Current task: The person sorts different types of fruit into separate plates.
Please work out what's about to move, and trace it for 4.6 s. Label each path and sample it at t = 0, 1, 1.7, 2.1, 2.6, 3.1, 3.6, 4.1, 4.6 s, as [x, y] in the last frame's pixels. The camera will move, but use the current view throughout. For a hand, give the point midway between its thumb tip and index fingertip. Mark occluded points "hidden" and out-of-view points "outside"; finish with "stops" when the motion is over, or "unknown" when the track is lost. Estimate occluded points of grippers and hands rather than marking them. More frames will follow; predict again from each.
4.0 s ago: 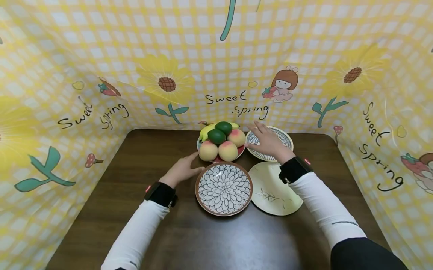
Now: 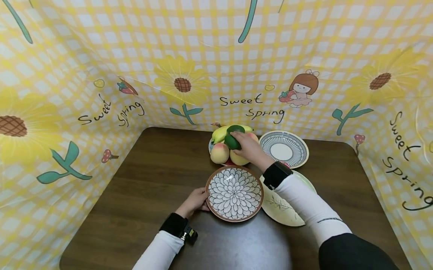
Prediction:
green lime: [232, 141] [235, 162] [233, 186] [233, 192] [234, 194] [233, 196] stops
right hand: [225, 141] [227, 161] [226, 186] [225, 191] [225, 194] [225, 196] unknown

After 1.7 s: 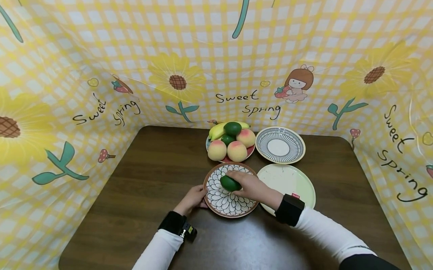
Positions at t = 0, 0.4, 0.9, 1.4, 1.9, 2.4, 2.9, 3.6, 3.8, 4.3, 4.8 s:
green lime: [230, 183] [231, 189] [231, 191] [230, 193] stops
right hand: [223, 183] [223, 188] [223, 191] [223, 193] unknown

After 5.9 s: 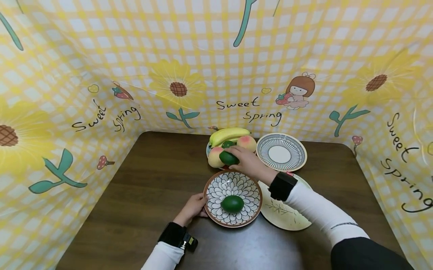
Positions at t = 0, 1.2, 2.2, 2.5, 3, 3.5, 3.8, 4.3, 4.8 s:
green lime: [229, 157] [236, 187] [239, 190] stops
right hand: [220, 158] [228, 187] [230, 189] [230, 189] [229, 150] [224, 143] [222, 144] [220, 145] [218, 146]

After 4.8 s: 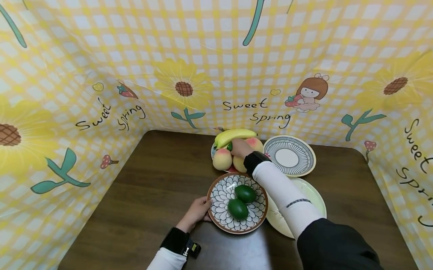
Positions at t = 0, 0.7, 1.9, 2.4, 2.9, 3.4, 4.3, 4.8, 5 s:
green lime: [231, 147] [232, 147] [234, 144] [228, 155] [224, 182] [223, 195] [221, 198] [226, 198] [226, 198]
right hand: [223, 147] [226, 149] [227, 143] [220, 154] [216, 181] [216, 193] [214, 196] [251, 182] [289, 184]

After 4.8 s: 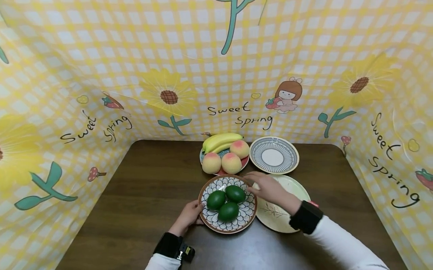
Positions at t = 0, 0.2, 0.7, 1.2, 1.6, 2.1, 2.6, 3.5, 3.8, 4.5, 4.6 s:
yellow-pink peach: [211, 163] [211, 163] [211, 163] [211, 163] [211, 163] [212, 164] [212, 164] [213, 158] [221, 156] [269, 161] [275, 165]
left hand: [198, 203] [198, 203] [199, 203] [188, 192] [194, 156] [212, 157] [213, 161] [213, 157] [220, 155] [268, 162] [274, 165]
right hand: [239, 182] [275, 181] [303, 199] stops

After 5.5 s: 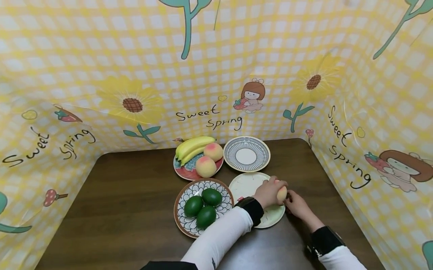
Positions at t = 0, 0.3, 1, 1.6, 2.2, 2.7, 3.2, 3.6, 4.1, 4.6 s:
yellow-pink peach: [206, 167] [206, 167] [206, 167] [206, 167] [205, 168] [207, 168] [206, 167] [203, 163] [203, 159] [210, 157]
left hand: [276, 193] [277, 192] [272, 176] [203, 153] [205, 166] [206, 167] [205, 165] [202, 162] [203, 158] [209, 157]

